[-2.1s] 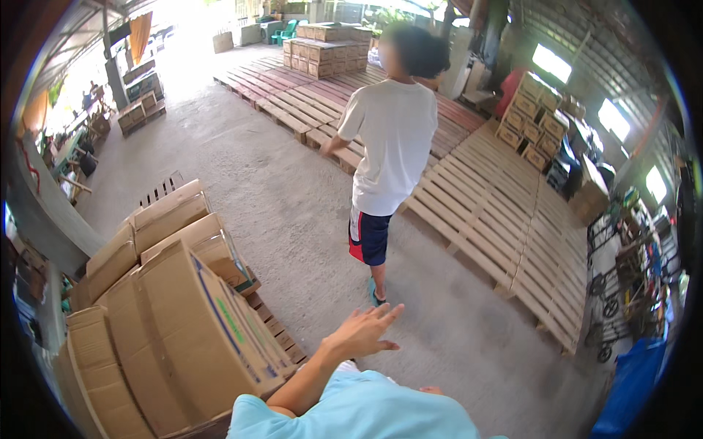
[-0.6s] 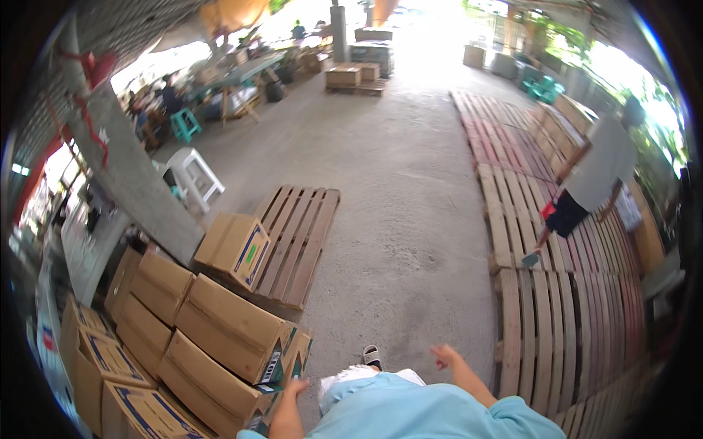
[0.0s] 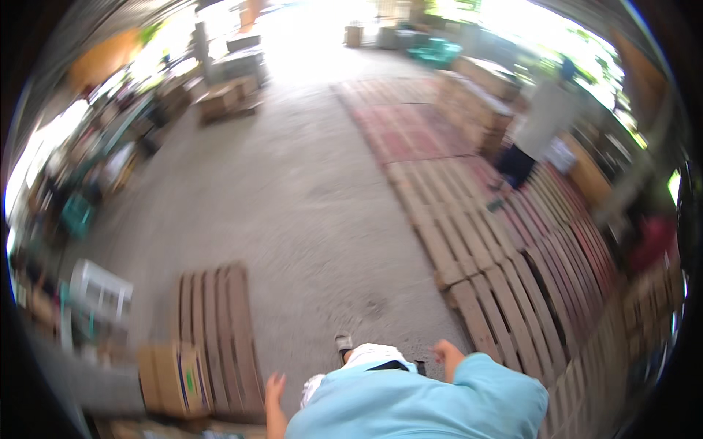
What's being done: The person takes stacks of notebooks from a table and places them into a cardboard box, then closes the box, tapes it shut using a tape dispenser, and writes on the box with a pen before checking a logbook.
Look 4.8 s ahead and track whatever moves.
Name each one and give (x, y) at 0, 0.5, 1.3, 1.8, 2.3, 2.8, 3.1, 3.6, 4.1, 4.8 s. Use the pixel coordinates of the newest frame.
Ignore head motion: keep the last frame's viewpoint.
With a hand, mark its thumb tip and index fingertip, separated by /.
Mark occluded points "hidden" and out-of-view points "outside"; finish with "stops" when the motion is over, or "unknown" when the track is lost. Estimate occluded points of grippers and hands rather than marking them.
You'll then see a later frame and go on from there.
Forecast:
left hand: (291, 374)/(283, 371) (273, 286)/(272, 290) (277, 47)/(285, 44) (268, 35)/(274, 32) (218, 34)/(221, 31) (209, 40)/(214, 39) (191, 46)/(196, 45) unknown
right hand: (427, 351)/(433, 357) (303, 214)/(305, 214) (351, 173)/(353, 179) (290, 100)/(293, 101) (261, 99)/(263, 102) (244, 98)/(246, 99) (212, 90)/(213, 91) (201, 95)/(202, 96) (210, 86)/(212, 86) (200, 78)/(201, 79)

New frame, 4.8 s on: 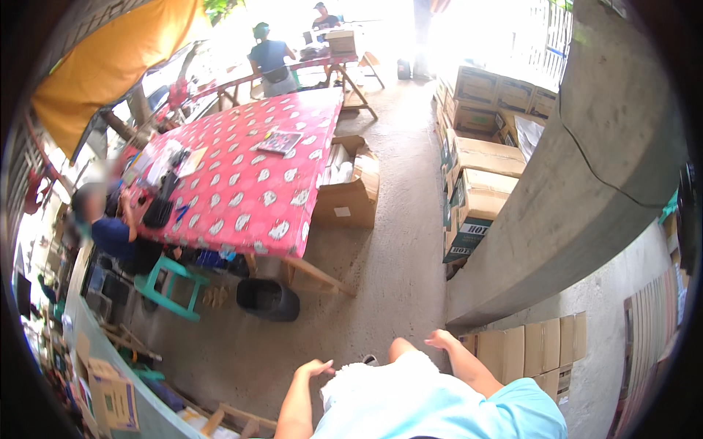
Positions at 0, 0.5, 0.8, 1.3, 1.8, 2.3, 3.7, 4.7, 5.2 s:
green plastic basket: hidden (477, 58) (477, 58) (477, 58) (477, 58) (479, 59) (376, 117) (368, 298) outside
blue tape dispenser: hidden (486, 61) (486, 61) (486, 61) (486, 61) (490, 65) (361, 112) (337, 300) outside
pink stamp: hidden hidden hidden hidden (476, 55) (476, 55) (376, 114) (368, 292) outside
left hand: (336, 361)/(335, 369) (385, 222)/(377, 235) (383, 198)/(375, 207) (396, 99)/(396, 98) (434, 67)/(434, 72) (438, 73)/(441, 75) (408, 138)/(409, 150) (437, 360)/(432, 365) (476, 371)/(478, 360)
right hand: (427, 341)/(431, 338) (456, 292)/(460, 302) (427, 170)/(431, 173) (437, 112)/(440, 114) (475, 53)/(479, 51) (481, 61)/(490, 60) (370, 109)/(364, 112) (357, 286)/(352, 307) outside

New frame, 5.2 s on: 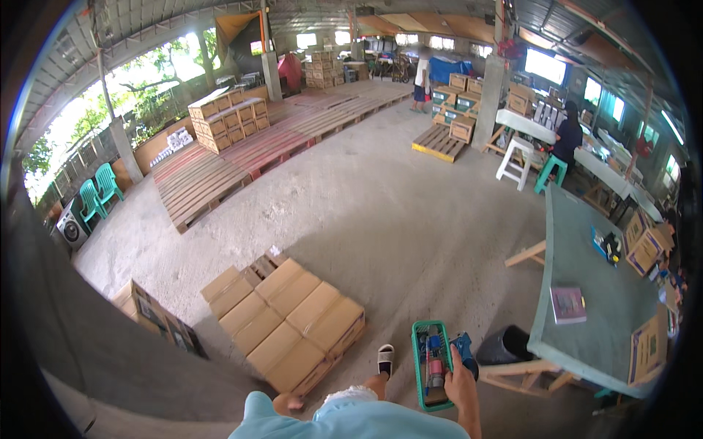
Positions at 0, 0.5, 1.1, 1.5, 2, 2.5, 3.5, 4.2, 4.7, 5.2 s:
green plastic basket: (433, 364) (465, 242) (489, 167) (464, 133) (483, 130) (455, 104) (418, 80) (422, 76) (439, 75) (455, 70)
blue tape dispenser: (466, 356) (485, 239) (502, 165) (474, 133) (492, 130) (462, 102) (423, 79) (428, 75) (443, 74) (457, 69)
pink stamp: (436, 368) (468, 245) (490, 165) (465, 132) (483, 129) (456, 103) (418, 80) (423, 75) (439, 74) (455, 69)
left hand: (314, 388)/(306, 392) (400, 246)/(398, 246) (428, 203)/(425, 206) (416, 178)/(413, 182) (458, 138)/(456, 140) (428, 132)/(426, 135) (400, 100)/(398, 102) (401, 88)/(400, 89) (421, 86)/(421, 87) (423, 83)/(422, 85)
right hand: (452, 374)/(460, 346) (471, 247)/(472, 242) (495, 168)/(496, 161) (470, 136)/(470, 130) (487, 131)/(489, 128) (459, 104)/(458, 100) (420, 81)/(420, 78) (425, 76)/(426, 75) (440, 75)/(442, 74) (456, 70)/(458, 68)

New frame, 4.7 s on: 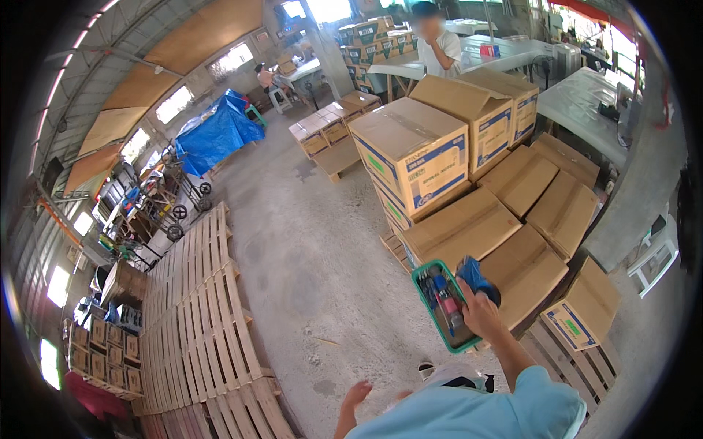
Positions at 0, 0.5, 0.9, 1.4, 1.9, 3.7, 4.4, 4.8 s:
green plastic basket: (446, 305) (387, 142) (406, 113) stops
blue tape dispenser: (479, 281) (409, 131) (426, 110) (419, 107) (419, 107) (419, 107) (429, 120) (443, 62)
cardboard box with creased top flaps: (473, 116) (473, 116) (473, 116) (473, 116) (468, 117) (469, 124) (468, 134) (467, 131)
pink stamp: (449, 306) (385, 140) (403, 111) stops
left hand: (370, 384)/(370, 381) (293, 311)/(295, 315) (293, 208)/(292, 206) (352, 146)/(360, 143) (390, 91)/(396, 90) (490, 109)/(498, 114) stops
right hand: (468, 308)/(464, 279) (400, 142)/(400, 124) (414, 113)/(421, 105) (393, 79)/(398, 73) (464, 78)/(476, 79) (433, 94)/(425, 94) (423, 119)/(423, 120) (443, 63)/(436, 57)

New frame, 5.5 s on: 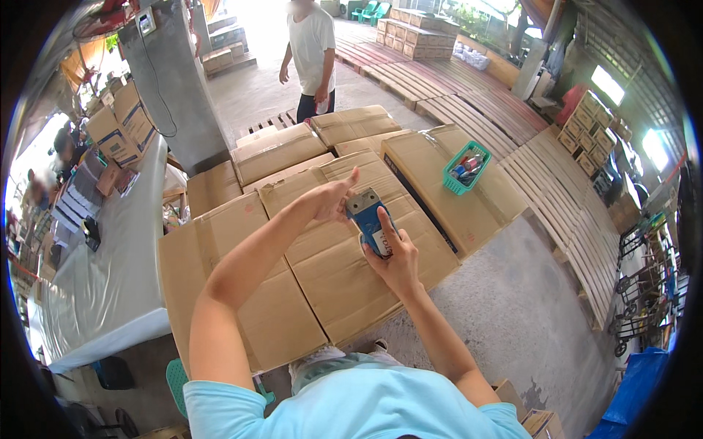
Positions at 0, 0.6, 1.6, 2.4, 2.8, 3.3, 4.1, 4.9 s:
blue tape dispenser: (372, 225) (360, 216) (337, 188) (413, 304) (412, 341) (449, 345) (528, 242) (517, 195)
left hand: (359, 166)/(365, 201) (320, 154)/(323, 156) (324, 167)/(315, 169) (369, 288)/(390, 256) (380, 325)/(408, 306) (394, 360)/(398, 342) (347, 160)/(321, 146) (470, 179)/(471, 168)
right hand: (371, 246)/(387, 209) (356, 235)/(367, 195) (333, 197)/(344, 174) (400, 306)/(410, 277) (410, 346)/(411, 337) (452, 352)/(459, 326) (528, 248)/(543, 226) (492, 163)/(487, 156)

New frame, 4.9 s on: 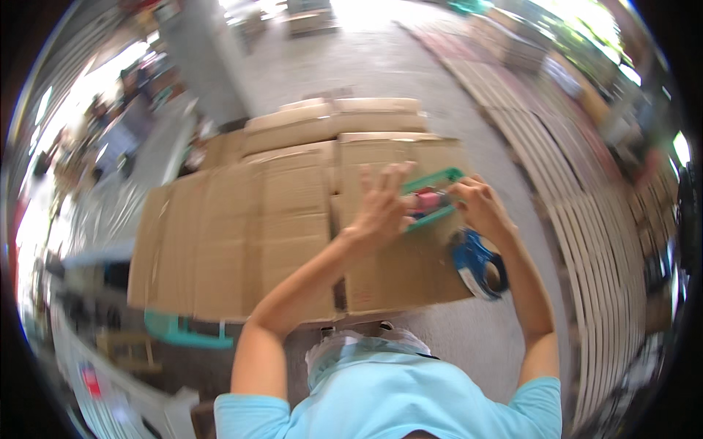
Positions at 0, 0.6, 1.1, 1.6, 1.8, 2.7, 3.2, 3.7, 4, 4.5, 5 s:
pink stamp: (428, 202) (448, 177) (390, 286) (193, 295) (188, 306) (289, 318) (313, 306) (261, 356) hidden hidden hidden
small gray stamp cap: (443, 199) (412, 246) (377, 294) (221, 356) (213, 378) (286, 324) (298, 310) (254, 343) (249, 334) (243, 322) (244, 323)
blue and white pen: hidden hidden hidden hidden hidden hidden hidden (421, 116) (199, 256) (193, 276) (188, 279)
left hand: (408, 218)/(415, 204) (421, 207)/(416, 186) (380, 290)/(384, 278) (221, 359)/(213, 351) (210, 380)/(206, 375) (267, 327)/(279, 311) (283, 305)/(300, 295) (245, 331)/(250, 323) (242, 321)/(214, 308) (254, 321)/(224, 307) (253, 320)/(224, 306)
right hand: (459, 206)/(453, 193) (460, 191)/(456, 181) (388, 294)/(388, 265) (194, 293)/(191, 289) (193, 305)/(188, 301) (293, 326)/(284, 315) (364, 264)/(352, 248) (399, 137)/(386, 141) (183, 254)/(200, 270) (181, 304)/(191, 296) (185, 298)/(197, 293)

